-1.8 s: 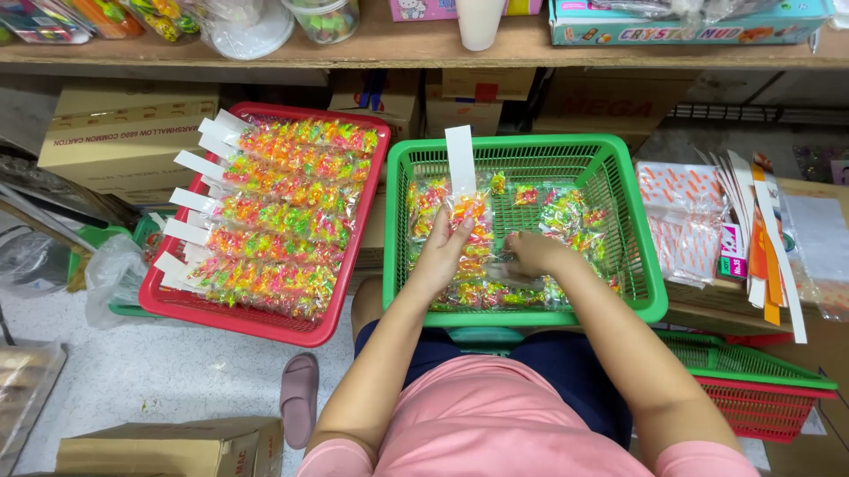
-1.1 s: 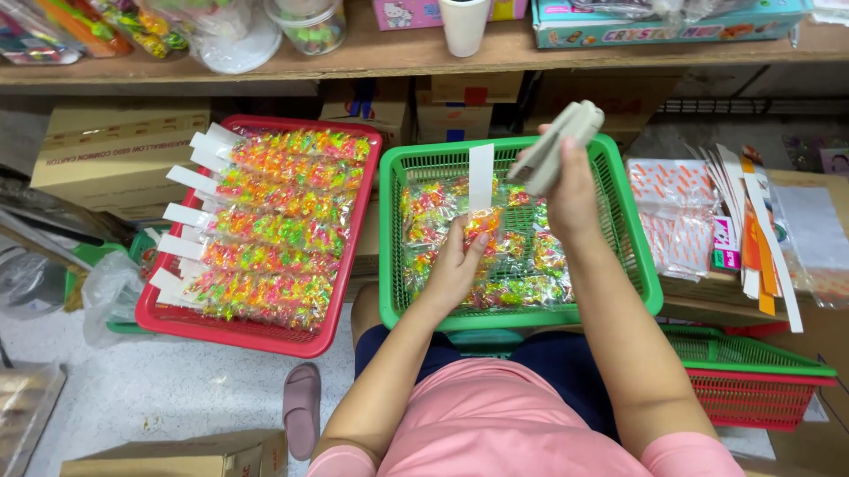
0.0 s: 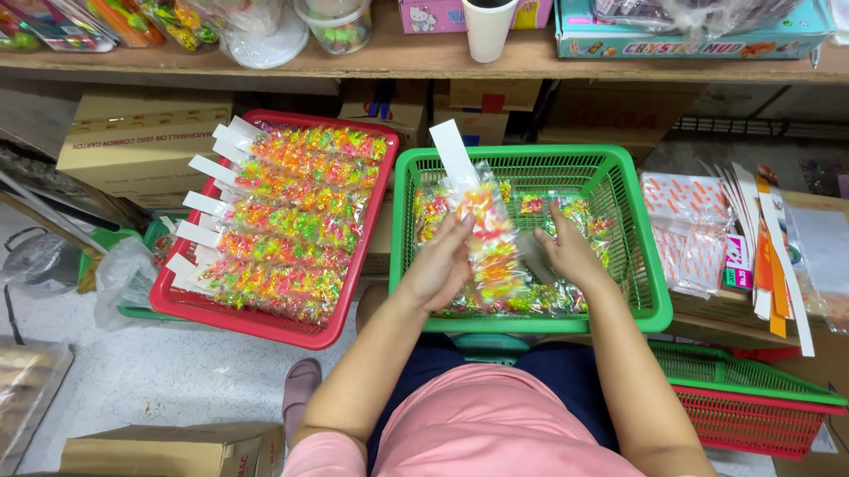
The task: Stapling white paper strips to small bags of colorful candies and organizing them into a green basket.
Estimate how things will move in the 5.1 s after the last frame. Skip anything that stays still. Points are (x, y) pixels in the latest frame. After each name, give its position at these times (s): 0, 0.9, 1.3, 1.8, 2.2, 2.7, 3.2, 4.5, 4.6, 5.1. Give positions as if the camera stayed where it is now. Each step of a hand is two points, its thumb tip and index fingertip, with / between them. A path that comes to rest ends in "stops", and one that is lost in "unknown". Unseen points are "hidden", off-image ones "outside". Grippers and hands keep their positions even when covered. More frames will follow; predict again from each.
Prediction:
paper strip filled with candy bags: (483, 225) (464, 254) (470, 238) (462, 231) (469, 230) (467, 232) (461, 223) (270, 244) (269, 234) (266, 243)
left hand: (472, 219)/(478, 222) (433, 205)/(428, 194) (439, 184)/(436, 162) (432, 179)/(421, 163) (442, 176)/(432, 163) (443, 177)/(434, 167) (460, 212)/(425, 159) (223, 232)/(209, 250) (230, 223)/(206, 245) (253, 214)/(203, 233)
right hand: (531, 229)/(549, 204) (524, 348)/(502, 299) (526, 318)/(507, 284) (499, 308)/(492, 262) (498, 282)/(494, 266) (495, 299)/(499, 255) (484, 278)/(473, 249) (340, 255)/(324, 228) (347, 263)/(325, 241) (572, 266)/(565, 255)

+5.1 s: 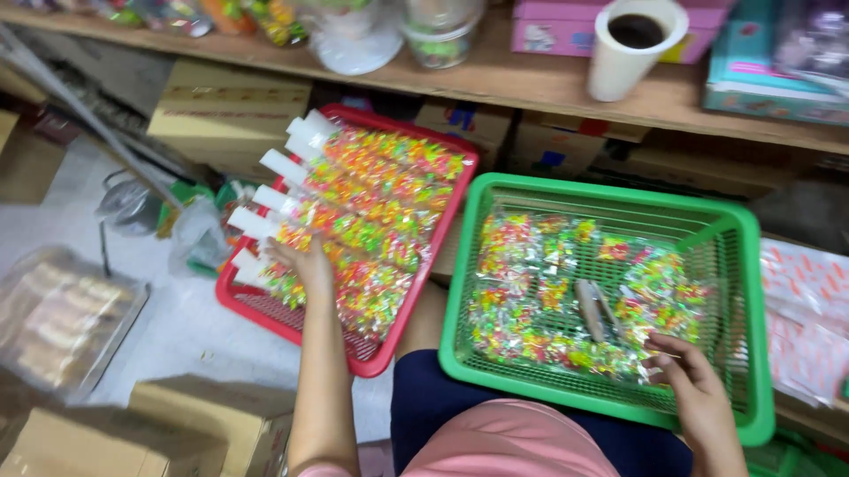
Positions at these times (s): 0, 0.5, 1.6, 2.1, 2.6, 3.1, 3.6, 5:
long white paper strip: outside outside outside outside outside outside (812, 312) (488, 215)
left hand: (316, 231)/(266, 242) (491, 284)/(475, 246) (536, 318)/(541, 293) (532, 316)/(541, 292) (539, 312)/(552, 292) (506, 313)/(517, 295) (622, 395)/(634, 369) (501, 310)/(501, 304)
right hand: (660, 357)/(652, 339) (669, 475)/(670, 449) (636, 423)/(628, 422) (659, 435)/(649, 430) outside/(672, 462) outside (739, 433)/(741, 430) (633, 244)/(622, 231)

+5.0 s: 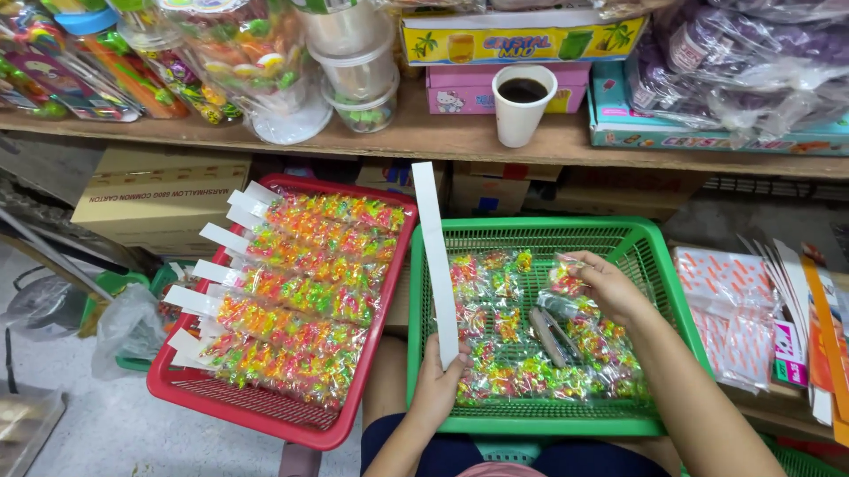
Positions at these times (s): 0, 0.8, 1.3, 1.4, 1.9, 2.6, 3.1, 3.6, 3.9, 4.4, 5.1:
grey stapler: (553, 337) (553, 337) (553, 337) (553, 337) (553, 337) (553, 337) (541, 330) (602, 327) (584, 345) (565, 339) (591, 323)
long white paper strip: (436, 262) (517, 277) (495, 289) (498, 285) (522, 298) (522, 283) (476, 256) (505, 264) (499, 255) (535, 252) (410, 256)
small bag of red and orange candies: (566, 277) (547, 387) (530, 422) (530, 418) (530, 411) (527, 410) (499, 399) (523, 400) (527, 406) (537, 413) (453, 374)
left hand: (462, 353)/(461, 347) (503, 362)/(517, 360) (513, 365)/(526, 366) (512, 366)/(524, 366) (526, 383)/(521, 361) (518, 386)/(515, 356) (485, 376)/(477, 339) (509, 376)/(505, 337) (509, 383)/(504, 345) (525, 390)/(522, 354) (435, 354)/(419, 316)
right hand: (571, 272)/(559, 261) (549, 357)/(546, 354) (530, 379)/(527, 381) (534, 380)/(530, 385) (540, 377)/(534, 377) (528, 376)/(529, 375) (536, 354)/(555, 326) (624, 320)/(592, 301) (576, 339)/(617, 309) (547, 338)/(577, 301) (575, 336)/(593, 317)

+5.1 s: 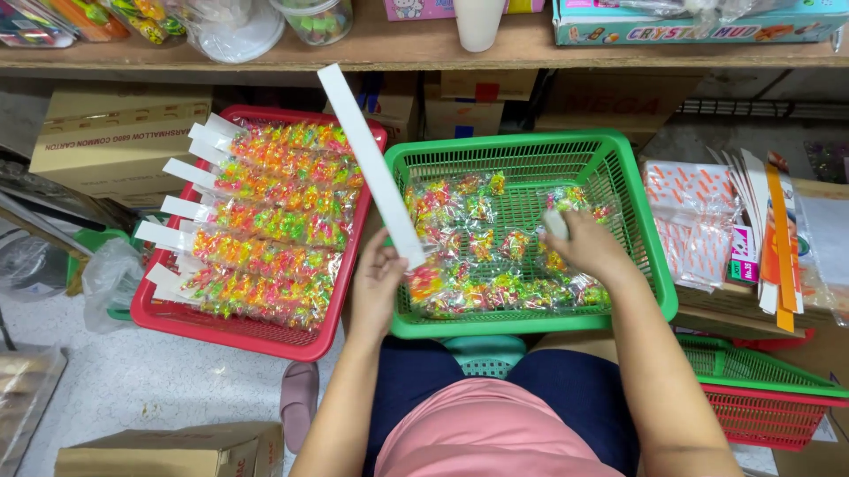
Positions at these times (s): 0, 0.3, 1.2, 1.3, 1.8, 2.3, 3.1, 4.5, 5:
grey stapler: (556, 228) (567, 281) stops
long white paper strip: (373, 166) (369, 185) (423, 197) (449, 193) (457, 210) (439, 196) (434, 201) (415, 197) (435, 203)
small bag of red and orange candies: (424, 281) (408, 293) (458, 298) (469, 293) (473, 311) (469, 308) (461, 298) (449, 287) (463, 300)
small bag of yellow and pink candies: (515, 245) (515, 245) (514, 236) (527, 244) (474, 282) (463, 279) (469, 263) hidden hidden
small bag of multicolored candies: hidden hidden hidden hidden hidden hidden (500, 276) (498, 261) (459, 280)
left hand: (405, 263)/(388, 230) (380, 263)/(372, 235) (435, 271)/(431, 265) (449, 268)/(454, 259) (445, 273)/(451, 265) (464, 285)/(446, 262) (463, 278)/(447, 255) (427, 260)/(428, 246) (438, 265)/(439, 248)
right hand: (540, 240)/(559, 224) (537, 267)/(543, 245) (521, 228)/(518, 222) (530, 227)/(522, 215) (465, 249)/(460, 245) (454, 249)/(450, 244) (471, 232)/(462, 223) (500, 229)/(485, 227) (449, 249)/(430, 252)

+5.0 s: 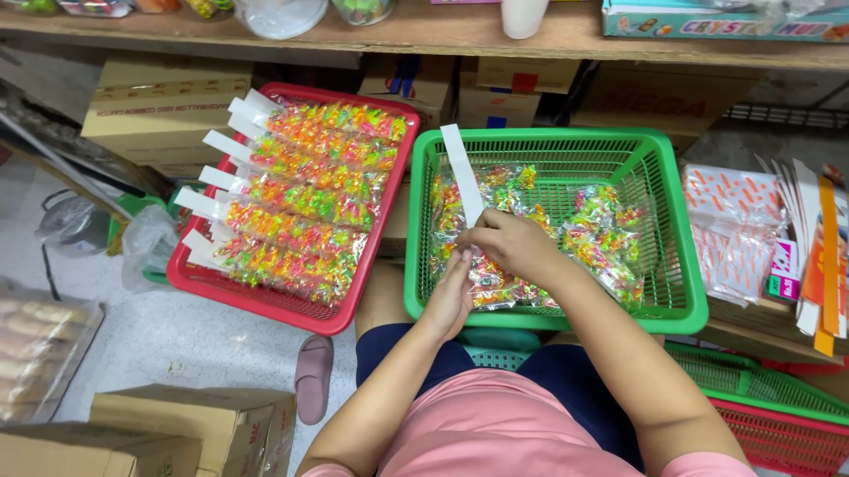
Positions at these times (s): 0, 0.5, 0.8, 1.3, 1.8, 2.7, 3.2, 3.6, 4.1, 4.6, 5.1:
grey stapler: (594, 280) (594, 280) (594, 280) (594, 280) (594, 280) (587, 274) (567, 221) (546, 217) (544, 213) (540, 206) (577, 273)
long white paper strip: (468, 192) (486, 195) (493, 184) (482, 160) (501, 181) (487, 171) (483, 176) (491, 156) (511, 145) (522, 146) (413, 128)
small bag of red and orange candies: (488, 291) (502, 291) (504, 291) (491, 287) (502, 288) (497, 283) (498, 284) (499, 272) (507, 277) (515, 279) (447, 261)
small bag of multicolored candies: (487, 270) (500, 270) (500, 270) (487, 266) (499, 269) (493, 263) (494, 267) (497, 259) (504, 264) (514, 269) (444, 250)
left hand: (467, 254)/(468, 238) (499, 267)/(483, 233) (503, 266)/(491, 235) (490, 268)/(481, 240) (500, 268)/(496, 241) (493, 267)/(483, 237) (498, 272)/(487, 241) (503, 270)/(487, 226) (506, 271)/(493, 225) (517, 282)/(504, 238) (448, 261)/(434, 234)
right hand: (479, 239)/(460, 241) (490, 239)/(476, 235) (490, 238)/(481, 231) (505, 234)/(496, 224) (503, 236)/(505, 235) (571, 279)/(580, 254) (577, 210)/(569, 208) (540, 203)/(566, 192) (539, 193)/(545, 188) (527, 196)/(536, 187) (552, 273)/(556, 252)

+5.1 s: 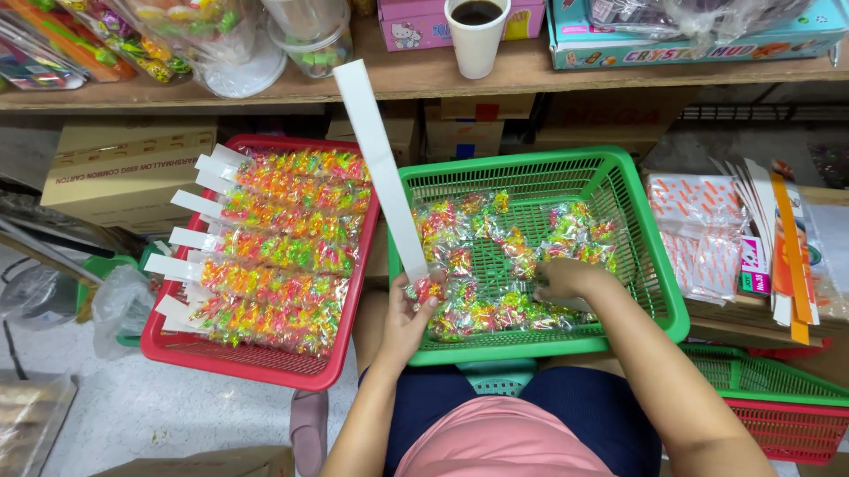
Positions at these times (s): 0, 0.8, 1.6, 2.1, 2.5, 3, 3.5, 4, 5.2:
grey stapler: (560, 294) (574, 301) (574, 301) (574, 301) (574, 301) (561, 297) (557, 232) (504, 223) (569, 322)
long white paper strip: (382, 172) (392, 223) (505, 219) (483, 211) (463, 213) (465, 192) (465, 187) (477, 175) (405, 202)
small bag of red and orange candies: (431, 299) (461, 315) (531, 344) (503, 339) (486, 329) (484, 317) (496, 310) (490, 308) (450, 305)
small bag of yellow and pink candies: (517, 250) (528, 246) (570, 301) (515, 299) (472, 287) (483, 280) (493, 280) (474, 282) (435, 274)
small bag of multicolored candies: (427, 288) (454, 299) (531, 328) (503, 325) (483, 314) (483, 302) (494, 299) (486, 298) (443, 292)
left hand: (432, 299)/(415, 273) (440, 291)/(433, 278) (502, 295)/(510, 287) (497, 294)/(476, 279) (483, 294)/(460, 276) (474, 291)/(459, 270) (492, 292)/(487, 271) (482, 293)/(479, 279) (428, 278)/(428, 271)
right hand: (536, 296)/(537, 274) (525, 244)/(525, 237) (539, 271)/(538, 269) (496, 267)/(500, 267) (475, 264)/(480, 264) (550, 314)/(564, 286) (573, 210)/(545, 220) (492, 213)/(501, 195) (535, 270)/(501, 273)

